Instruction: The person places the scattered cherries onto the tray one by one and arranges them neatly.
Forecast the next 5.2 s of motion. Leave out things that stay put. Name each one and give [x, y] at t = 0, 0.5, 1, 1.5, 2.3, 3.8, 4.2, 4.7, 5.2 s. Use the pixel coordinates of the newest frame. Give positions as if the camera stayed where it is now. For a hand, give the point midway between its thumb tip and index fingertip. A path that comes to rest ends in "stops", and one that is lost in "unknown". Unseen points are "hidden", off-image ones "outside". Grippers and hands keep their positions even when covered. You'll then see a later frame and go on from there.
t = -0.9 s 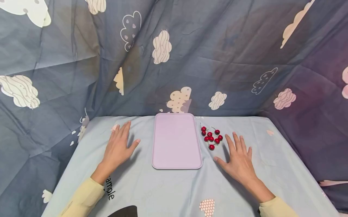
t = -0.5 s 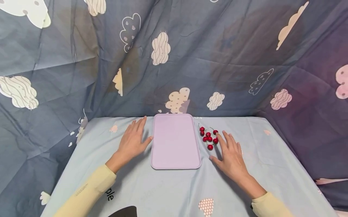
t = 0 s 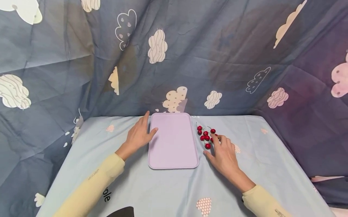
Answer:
red cherry: [208, 146] [208, 146] [208, 146] [208, 146] [209, 143] [164, 122] stops
right hand: [214, 144] [214, 145] [212, 148] [211, 144] [214, 144] [169, 122] [169, 120] stops

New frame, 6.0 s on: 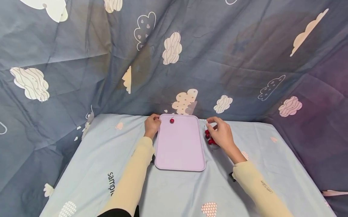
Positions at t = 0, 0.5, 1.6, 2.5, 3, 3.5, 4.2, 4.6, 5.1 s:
red cherry: [224, 141] [224, 141] [224, 141] [220, 133] [208, 128] [194, 126] [180, 121] stops
right hand: [212, 122] [230, 132] [229, 140] [226, 132] [214, 127] [199, 125] [185, 120] [183, 119] [182, 120]

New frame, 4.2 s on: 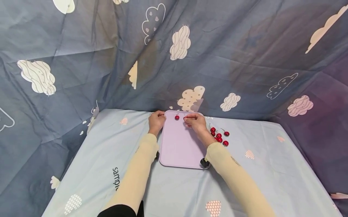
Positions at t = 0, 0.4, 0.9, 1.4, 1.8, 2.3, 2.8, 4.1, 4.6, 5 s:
right hand: [191, 118] [188, 116] [188, 117] [187, 117] [187, 116] [188, 117] [197, 119] [237, 131] [235, 131] [232, 132]

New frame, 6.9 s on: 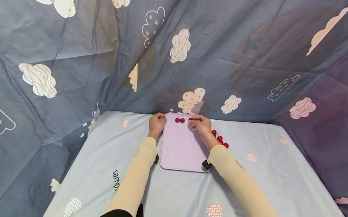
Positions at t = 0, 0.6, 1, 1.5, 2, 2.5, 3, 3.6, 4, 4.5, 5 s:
red cherry: [226, 145] [226, 145] [226, 145] [226, 145] [226, 145] [226, 145] [226, 145] [226, 145] [227, 145] [226, 143] [208, 134]
right hand: [196, 120] [193, 119] [192, 120] [192, 120] [193, 119] [206, 117] [222, 130] [233, 143] [232, 145] [231, 143] [213, 134]

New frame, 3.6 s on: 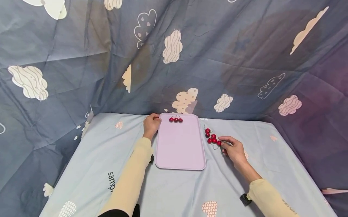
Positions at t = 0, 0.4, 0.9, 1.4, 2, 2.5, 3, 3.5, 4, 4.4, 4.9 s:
red cherry: [219, 143] [220, 143] [219, 141] [201, 133] [181, 127] [175, 123] [174, 124] [173, 125] stops
right hand: [226, 140] [225, 142] [224, 141] [206, 133] [185, 127] [180, 124] [177, 126] [177, 126] [176, 126] [176, 128] [194, 137]

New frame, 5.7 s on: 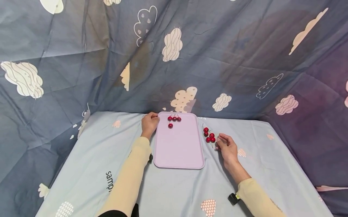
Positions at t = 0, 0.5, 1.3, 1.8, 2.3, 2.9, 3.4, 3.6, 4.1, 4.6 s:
red cherry: [213, 140] [213, 140] [212, 140] [213, 140] [213, 140] [206, 133] [183, 129] [179, 128] [176, 126] [175, 126]
right hand: [224, 137] [220, 138] [218, 140] [219, 139] [220, 140] [211, 133] [188, 129] [185, 129] [182, 127] [181, 126]

